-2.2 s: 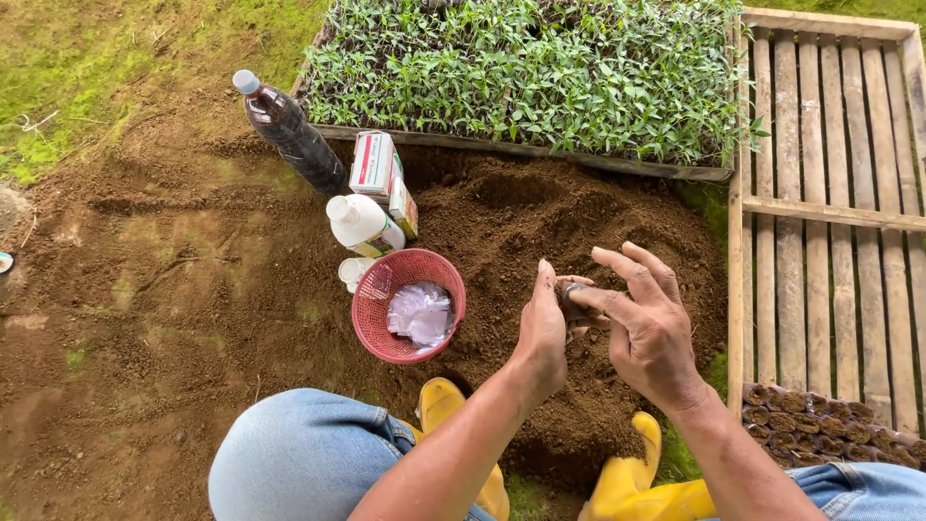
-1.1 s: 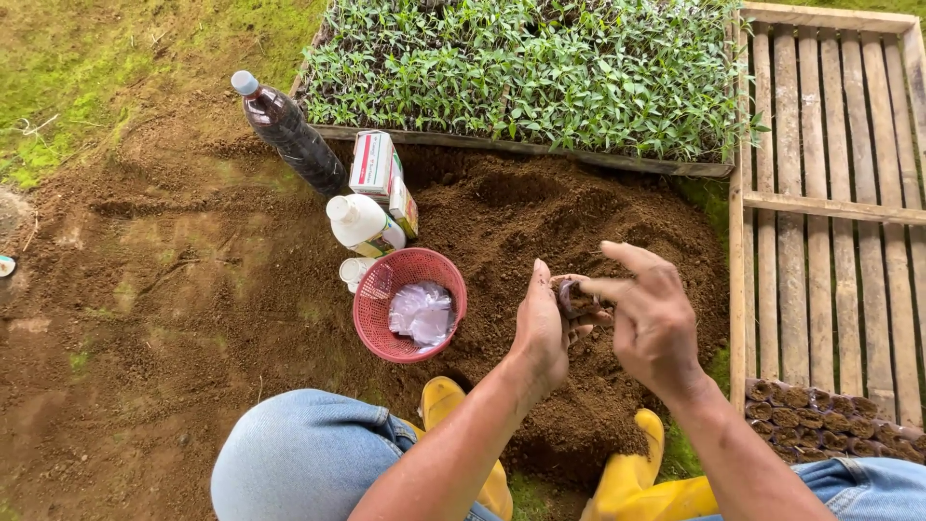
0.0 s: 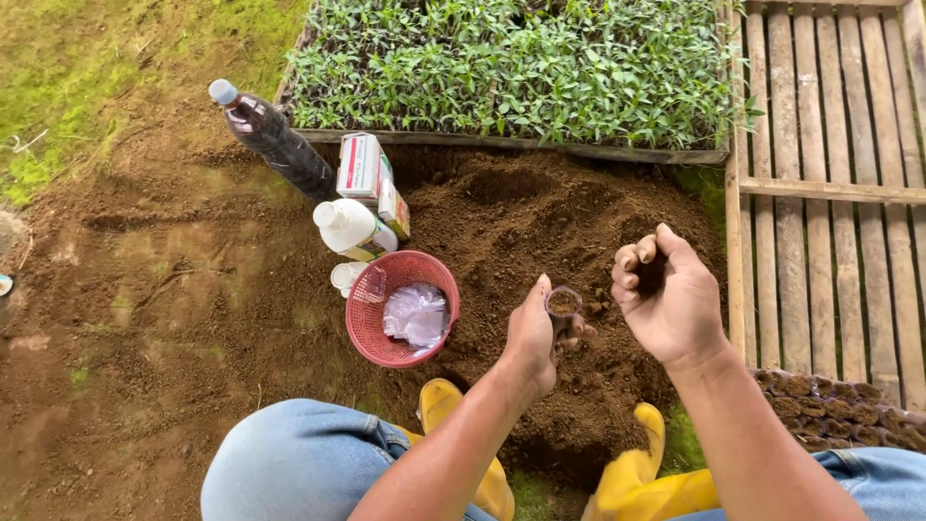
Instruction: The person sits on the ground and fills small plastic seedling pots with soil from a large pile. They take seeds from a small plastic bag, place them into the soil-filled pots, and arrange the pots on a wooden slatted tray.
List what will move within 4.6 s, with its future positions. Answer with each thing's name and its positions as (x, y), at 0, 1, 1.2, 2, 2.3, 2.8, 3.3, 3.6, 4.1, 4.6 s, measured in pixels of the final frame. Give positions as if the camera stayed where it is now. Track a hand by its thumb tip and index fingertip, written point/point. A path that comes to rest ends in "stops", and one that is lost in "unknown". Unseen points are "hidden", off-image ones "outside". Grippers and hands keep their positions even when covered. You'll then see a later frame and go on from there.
small clear plastic seedling bag: (563, 307) (554, 297) (552, 293) (544, 285) (541, 288) (542, 289) (537, 291) (541, 289) (540, 291) (560, 307)
left hand: (540, 280)/(568, 296) (539, 258)/(565, 273) (534, 254)/(559, 275) (528, 258)/(551, 280) (526, 260)/(547, 284) (531, 261)/(556, 286) (520, 261)/(551, 286) (524, 261)/(555, 283) (524, 254)/(552, 283) (528, 256)/(590, 283)
right hand: (663, 229)/(651, 258) (637, 286)/(602, 247) (574, 325)/(556, 263) (566, 322)/(548, 275) (563, 322)/(546, 274) (563, 321)/(543, 278) (566, 320)/(542, 281) (567, 324)/(545, 281) (571, 308)/(545, 273) (557, 330)/(547, 280)

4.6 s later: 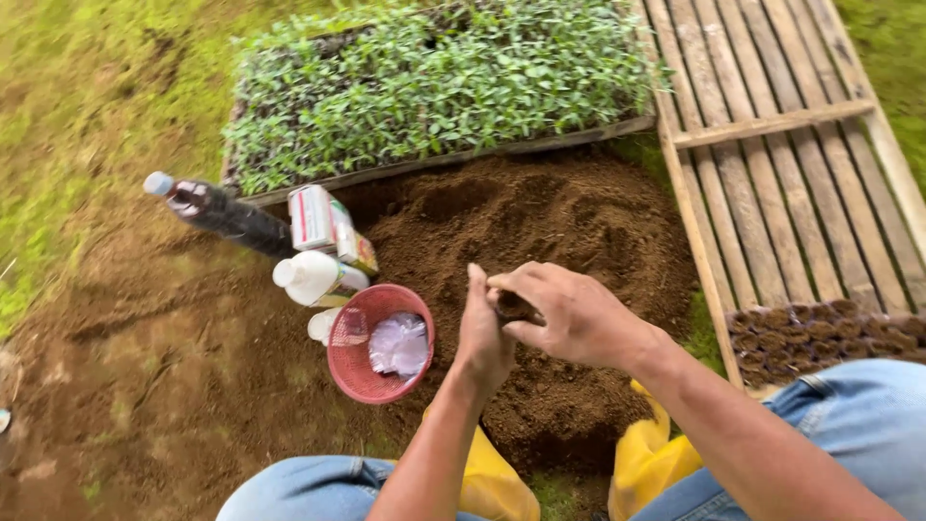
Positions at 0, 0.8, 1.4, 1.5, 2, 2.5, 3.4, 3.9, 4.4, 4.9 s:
small clear plastic seedling bag: (511, 304) (638, 203) (907, 266) (900, 281) (862, 301) (857, 307) hidden hidden hidden hidden
left hand: (469, 264)/(538, 274) (505, 275)/(534, 296) (506, 311)/(518, 329) (508, 318)/(521, 331) (526, 312)/(539, 331) (528, 317)/(543, 335) (553, 255)/(534, 252) (434, 198)/(483, 200) (464, 299)/(449, 290) (332, 281)/(320, 244)
right hand: (509, 327)/(491, 282) (631, 216)/(619, 203) (889, 269)/(893, 265) (885, 282)/(893, 279) (873, 286)/(868, 290) (865, 299)/(843, 301) (746, 277)/(731, 183) (502, 282)/(504, 227) (486, 200)/(498, 212) (413, 327)/(412, 328)

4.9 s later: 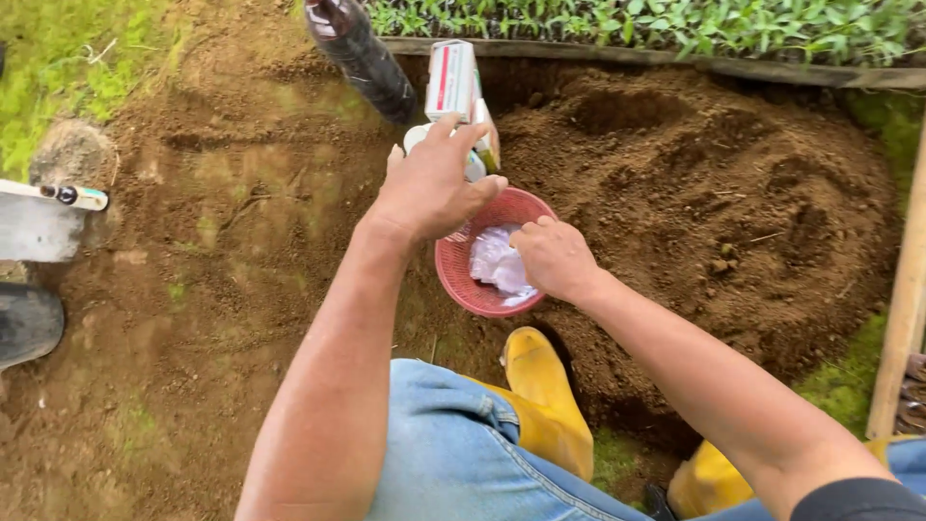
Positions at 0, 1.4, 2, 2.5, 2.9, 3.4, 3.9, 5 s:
small clear plastic seedling bag: hidden (520, 244) (591, 242) (703, 231) (749, 274) (744, 267) (749, 278) (734, 249)
left hand: (499, 182)/(488, 129) (516, 255)/(510, 254) (578, 255)/(568, 217) (697, 220)/(689, 222) (778, 243)/(752, 240) (769, 231)/(771, 257) (767, 246)/(749, 264) (736, 233)/(716, 253)
right hand: (529, 252)/(528, 253) (525, 256)/(531, 261) (594, 227)/(598, 245) (770, 264)/(755, 237) (755, 245)/(743, 260) (747, 241)/(726, 293) (746, 251)/(728, 276) (781, 238)/(741, 269)

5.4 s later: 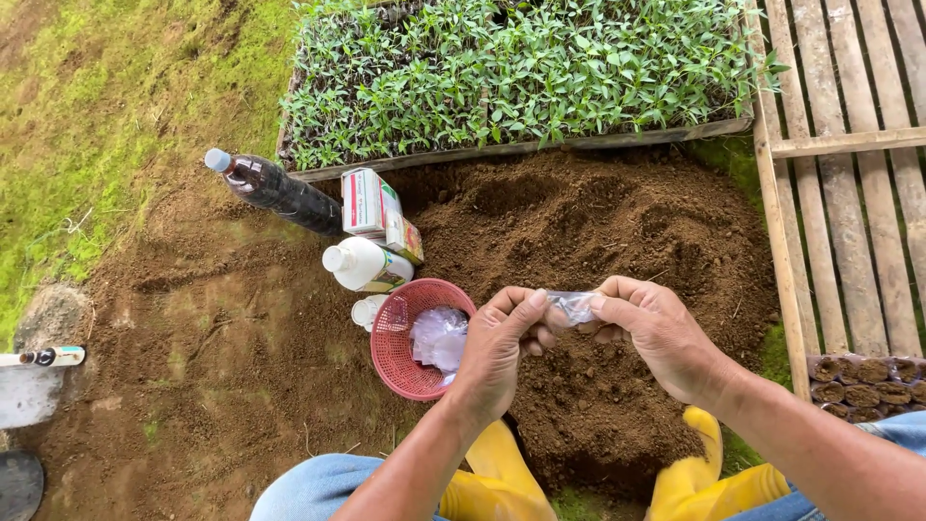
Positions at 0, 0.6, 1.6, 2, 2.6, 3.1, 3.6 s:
small clear plastic seedling bag: (570, 307) (582, 306) (506, 293) (531, 309) (581, 335) (578, 331) (575, 329)
left hand: (543, 291)/(544, 305) (575, 325)/(586, 307) (520, 350)/(517, 305) (530, 357)/(535, 328) (573, 375)/(582, 361) (562, 363)/(574, 360) (563, 360)/(574, 348)
right hand: (592, 304)/(584, 316) (587, 303)/(585, 315) (530, 359)/(529, 319) (555, 336)/(557, 332) (631, 255)/(621, 295) (623, 258)/(602, 307) (609, 281)/(578, 266)

